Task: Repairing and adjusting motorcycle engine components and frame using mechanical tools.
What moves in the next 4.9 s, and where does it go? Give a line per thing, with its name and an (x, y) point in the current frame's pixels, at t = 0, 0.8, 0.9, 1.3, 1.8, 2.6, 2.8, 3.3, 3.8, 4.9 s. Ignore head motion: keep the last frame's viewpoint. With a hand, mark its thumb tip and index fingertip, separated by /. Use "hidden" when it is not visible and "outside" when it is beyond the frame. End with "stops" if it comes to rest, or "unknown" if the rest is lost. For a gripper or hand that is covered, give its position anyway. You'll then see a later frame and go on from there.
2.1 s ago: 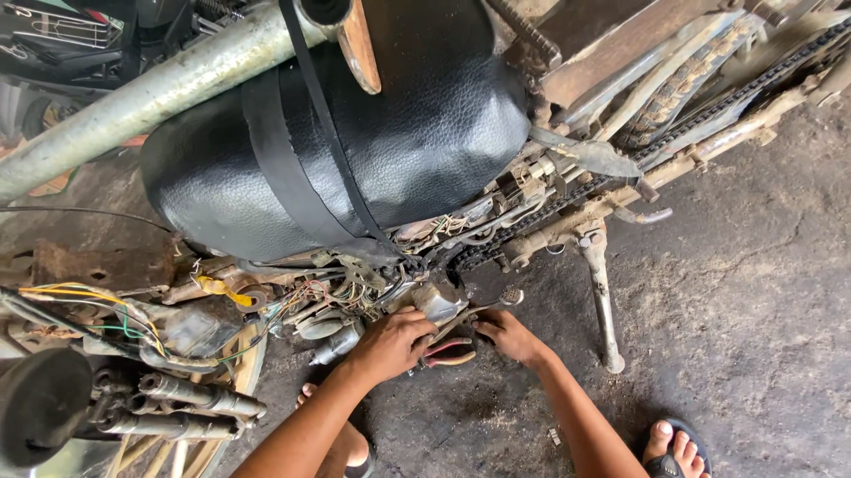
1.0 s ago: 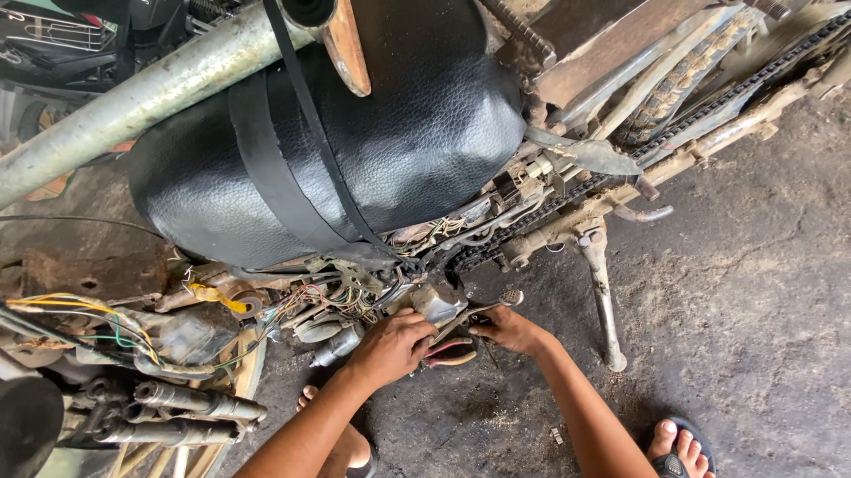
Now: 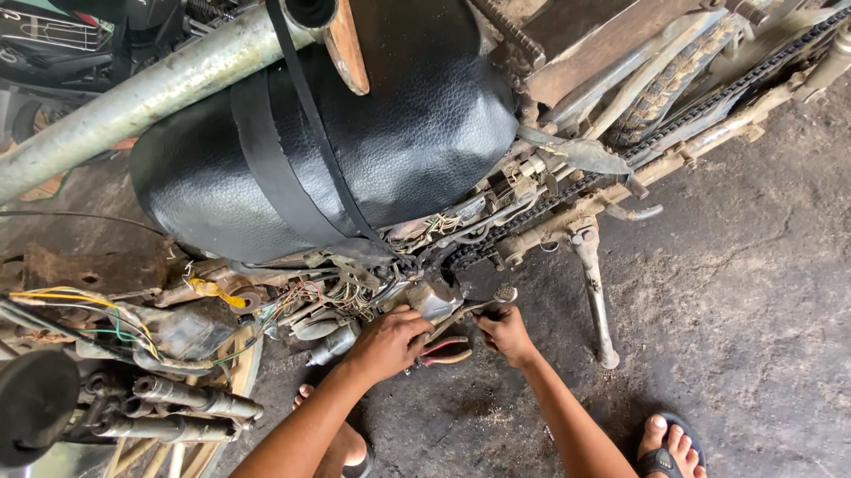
left hand: (421, 342)/(427, 329) (420, 341)/(425, 330) (419, 341)/(425, 331) (409, 375)/(405, 369) (412, 374)/(399, 373) (426, 370)/(403, 370) (423, 370)/(402, 370) (428, 357)/(415, 354) (432, 401)/(438, 345) (404, 394)/(407, 357)
right hand: (476, 318)/(471, 313) (476, 322)/(473, 319) (476, 322)/(472, 323) (477, 320)/(477, 325) (474, 319)/(470, 310) (466, 317)/(469, 312) (457, 311)/(463, 298) (477, 317)/(473, 309) (477, 318)/(473, 322) (475, 323)/(470, 315)

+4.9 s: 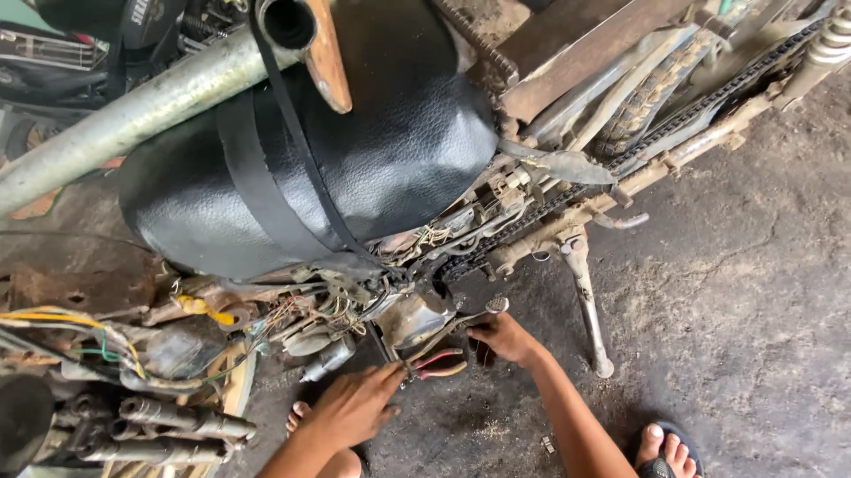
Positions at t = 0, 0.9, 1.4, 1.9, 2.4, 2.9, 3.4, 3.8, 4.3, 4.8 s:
right hand: (469, 335)/(464, 326) (465, 334)/(460, 333) (464, 335)/(460, 331) (463, 337)/(459, 322) (452, 327)/(451, 312) (470, 329)/(464, 323) (464, 331)/(460, 338) (472, 329)/(469, 337) (467, 330)/(464, 338) (468, 328)/(476, 324)

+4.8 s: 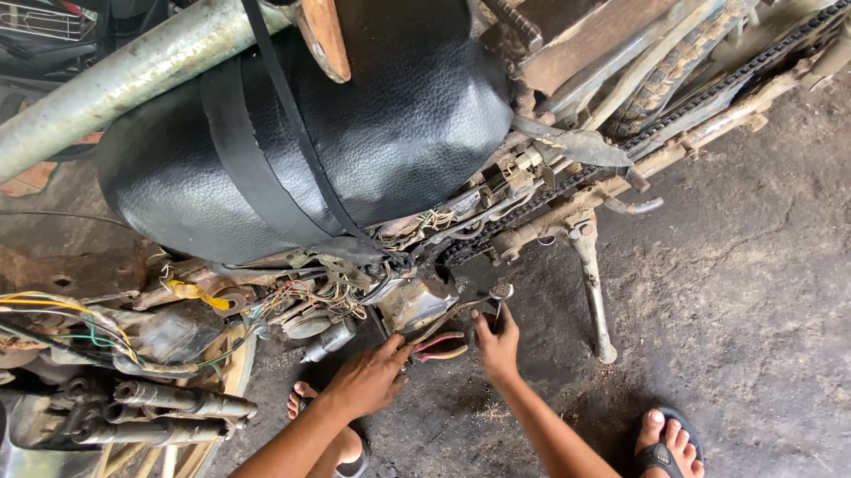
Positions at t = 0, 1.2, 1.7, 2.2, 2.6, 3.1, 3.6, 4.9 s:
dark metal sprocket cover: (479, 297) (468, 314) (472, 291) stops

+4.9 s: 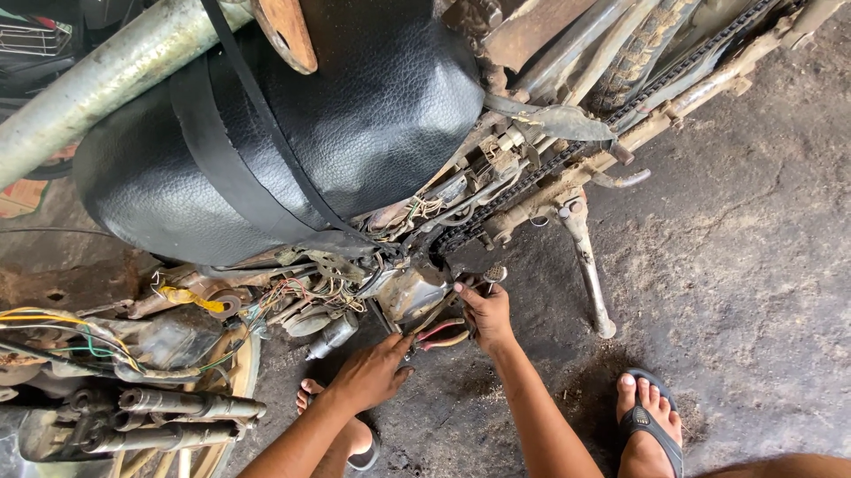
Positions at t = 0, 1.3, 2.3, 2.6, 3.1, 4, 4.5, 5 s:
dark metal sprocket cover: (469, 281) (483, 290) (472, 314) (473, 312) (474, 308) (478, 304) (476, 303) (469, 302)
left hand: (408, 374)/(407, 333) (406, 375)/(405, 333) (410, 373)/(407, 334) (411, 372)/(408, 334) (411, 367)/(413, 336) (463, 308)/(462, 286) (458, 300)/(453, 290) (461, 306)/(453, 300)
right hand: (461, 286)/(467, 287) (477, 296)/(481, 292) (476, 303)/(473, 302) (473, 303)/(469, 302) (479, 295)/(479, 300) (479, 290)/(477, 295) (476, 297)/(474, 300) (475, 294)/(480, 291)

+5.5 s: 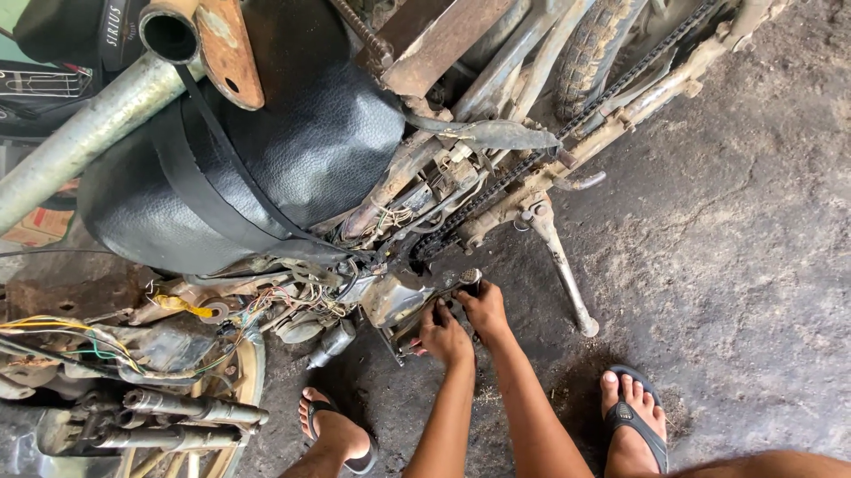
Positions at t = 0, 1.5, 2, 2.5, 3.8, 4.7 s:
dark metal sprocket cover: (452, 303) (458, 309) (454, 279) (445, 273) (448, 272) (451, 268)
left hand: (440, 302)/(440, 300) (438, 301)/(431, 305) (448, 300)/(449, 296) (450, 294)/(449, 294) (457, 308)/(440, 300) (450, 289)/(445, 288)
right hand: (457, 292)/(460, 290) (457, 291)/(457, 294) (458, 277)/(462, 278) (463, 271)/(462, 279) (456, 283)/(457, 278) (461, 273)/(461, 276)

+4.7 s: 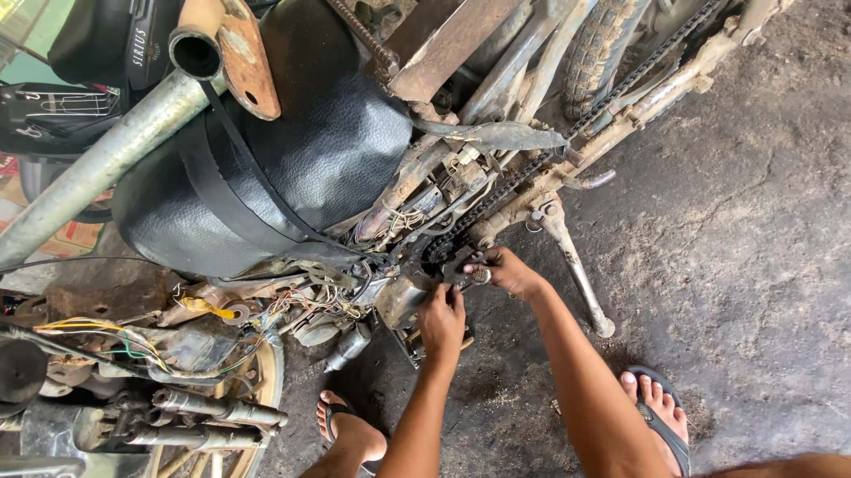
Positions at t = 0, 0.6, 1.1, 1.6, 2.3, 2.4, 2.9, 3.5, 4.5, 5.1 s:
dark metal sprocket cover: (457, 271) (463, 296) (457, 289) (462, 279) (460, 279) (460, 278) (464, 273) (456, 283) stops
left hand: (456, 291)/(452, 291) (466, 324)/(459, 311) (447, 329)/(449, 321) (437, 303)/(444, 294) (437, 303)/(441, 299) (436, 303)/(438, 299) (434, 309)/(438, 301) (435, 310)/(426, 304) (399, 365)/(385, 346) (400, 337)/(403, 338)
right hand: (466, 275)/(467, 278) (459, 307)/(466, 313) (467, 270)/(464, 279) (468, 268)/(461, 274) (463, 277)/(462, 285) (464, 276)/(461, 282) (459, 276)/(458, 277) (463, 299)/(467, 295) (457, 307)/(455, 301) (452, 306)/(451, 297)

